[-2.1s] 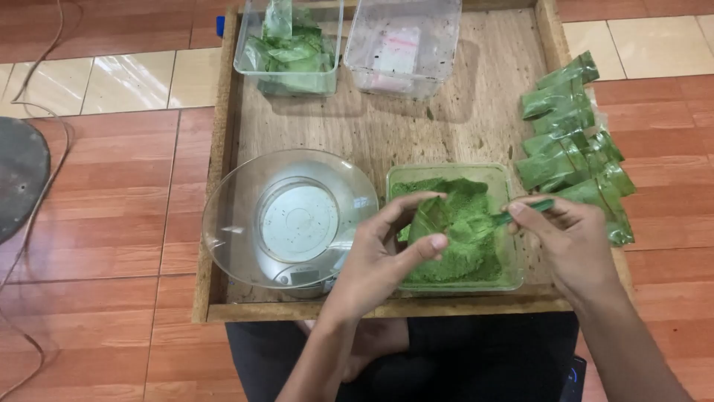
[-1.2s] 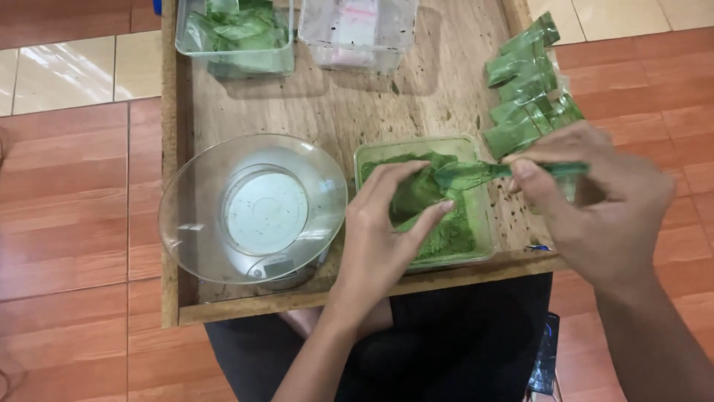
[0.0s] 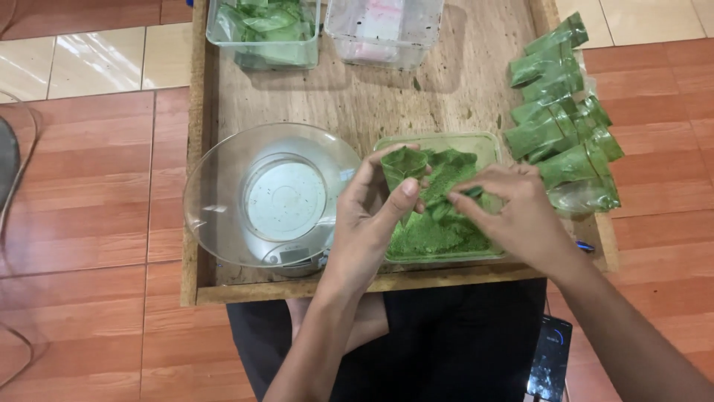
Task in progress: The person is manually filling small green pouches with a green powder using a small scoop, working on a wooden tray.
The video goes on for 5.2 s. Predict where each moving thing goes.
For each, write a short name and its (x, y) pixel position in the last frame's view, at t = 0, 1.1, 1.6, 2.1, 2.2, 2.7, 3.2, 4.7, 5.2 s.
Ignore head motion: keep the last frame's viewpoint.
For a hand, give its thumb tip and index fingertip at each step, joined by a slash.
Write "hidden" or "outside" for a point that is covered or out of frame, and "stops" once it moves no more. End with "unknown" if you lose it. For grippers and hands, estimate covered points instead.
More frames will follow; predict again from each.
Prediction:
green plastic spoon: (463, 195) (519, 171) (506, 188) (527, 140) (530, 139) (520, 180) (510, 176) hidden hidden
small green pouch: (404, 171) (421, 194) (435, 192) (315, 163) (293, 156) (294, 150) (300, 156) stops
left hand: (416, 183)/(413, 146) (456, 214)/(436, 164) (467, 206)/(447, 161) (343, 174)/(308, 138) (316, 158)/(290, 138) (319, 154)/(288, 134) (258, 154)/(255, 158) (544, 221)/(551, 220) (556, 239)/(558, 217)
right hand: (453, 203)/(449, 193) (541, 159)/(531, 158) (509, 189)/(516, 183) (541, 121)/(540, 125) (547, 125)/(547, 129) (544, 167)/(535, 179) (531, 156)/(530, 163) unknown

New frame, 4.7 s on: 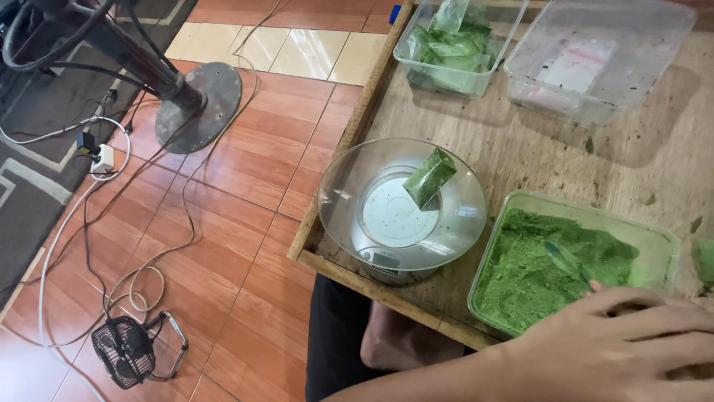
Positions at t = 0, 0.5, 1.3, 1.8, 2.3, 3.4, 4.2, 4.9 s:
green plastic spoon: hidden hidden (604, 294) (605, 301) (596, 297) outside outside (603, 298)
small green pouch: (428, 178) (428, 178) (428, 178) (428, 178) (424, 186) (542, 276) (534, 251) (513, 230)
left hand: (706, 374)/outside outside (461, 197)/(442, 160) (436, 191)/(423, 158) (437, 204)/(440, 173) (572, 319)/(573, 253) (551, 272)/(561, 235) (509, 239)/(546, 209)

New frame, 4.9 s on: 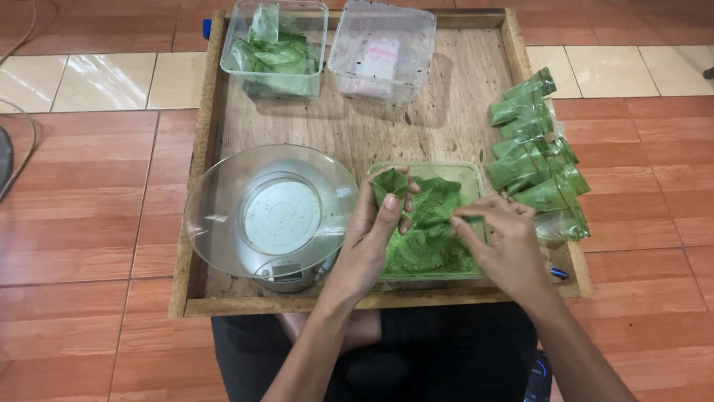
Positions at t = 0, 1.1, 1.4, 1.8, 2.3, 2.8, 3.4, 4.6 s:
green plastic spoon: (460, 221) (445, 233) (453, 231) (480, 200) (450, 232) (466, 238) (463, 239) (480, 212)
small green pouch: (390, 189) (384, 191) (395, 198) (396, 207) (394, 206) (392, 213) (402, 220) (428, 219)
left hand: (391, 195)/(406, 166) (389, 200)/(397, 170) (411, 209)/(406, 175) (417, 221)/(407, 184) (418, 224)/(406, 186) (415, 228)/(401, 192) (425, 237)/(411, 197) (449, 235)/(437, 195)
right hand: (454, 223)/(453, 217) (446, 232)/(444, 227) (454, 235)/(450, 226) (476, 209)/(475, 199) (446, 237)/(444, 229) (466, 245)/(464, 234) (456, 246)/(453, 241) (481, 208)/(479, 205)

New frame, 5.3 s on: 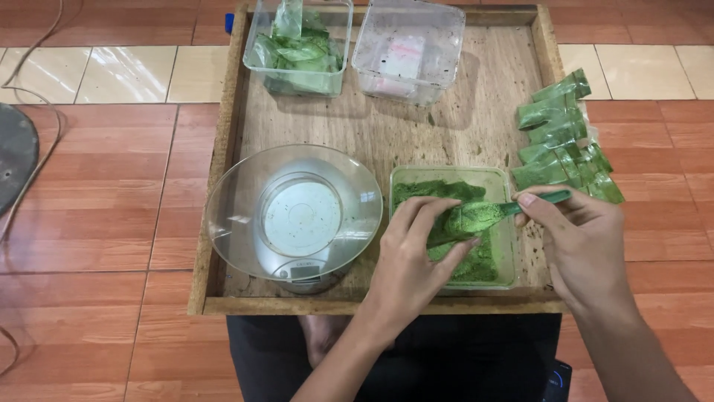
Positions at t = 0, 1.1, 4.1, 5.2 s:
green plastic spoon: (511, 208) (475, 211) stops
small green pouch: (448, 224) (312, 173) (321, 177) (548, 102)
left hand: (473, 240)/(456, 201) (342, 178)/(317, 147) (342, 186)/(292, 163) (552, 121)/(547, 99)
right hand: (520, 200)/(521, 193) (476, 219)/(480, 202) unknown

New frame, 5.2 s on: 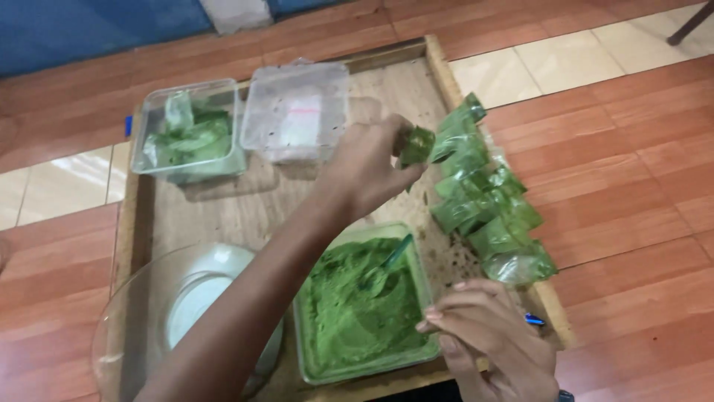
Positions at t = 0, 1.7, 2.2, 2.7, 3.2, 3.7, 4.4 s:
small green pouch: (415, 147) (449, 174) stops
small green pouch: hidden hidden hidden (141, 151) (383, 385) (381, 373) (359, 387)
left hand: (423, 167)/(415, 144) (172, 165)/(158, 133) (153, 157)/(128, 130) (152, 192)/(137, 162) outside/(394, 387) outside/(372, 341) outside/(338, 357)

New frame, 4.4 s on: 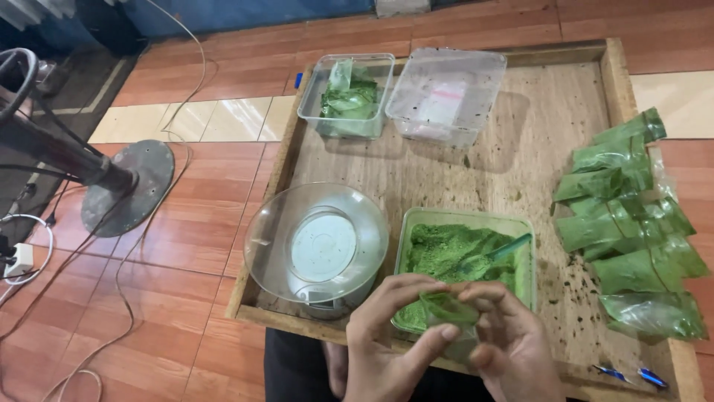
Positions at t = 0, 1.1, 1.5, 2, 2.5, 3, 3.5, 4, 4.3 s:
green plastic spoon: (493, 255) (493, 255) (493, 255) (493, 255) (493, 255) (493, 255) (491, 255) (503, 275) (548, 284)
small green pouch: (450, 318) (426, 316) (421, 338) (418, 339) (419, 333) (362, 308) (414, 299) (419, 291) (427, 290)
left hand: (458, 323)/(443, 283) (419, 325)/(417, 281) (411, 371)/(416, 282) (409, 379)/(432, 293) (413, 379)/(413, 286) (384, 354)/(378, 271) (453, 330)/(434, 265) (452, 314)/(435, 253) (460, 312)/(443, 253)
right hand: (473, 344)/(462, 302) (431, 347)/(447, 334) (450, 352)/(450, 340) (448, 357)/(445, 314) (441, 362)/(440, 307) (502, 286)/(506, 269) (502, 268)/(507, 252) (507, 295)/(500, 263) (579, 307)/(568, 288)

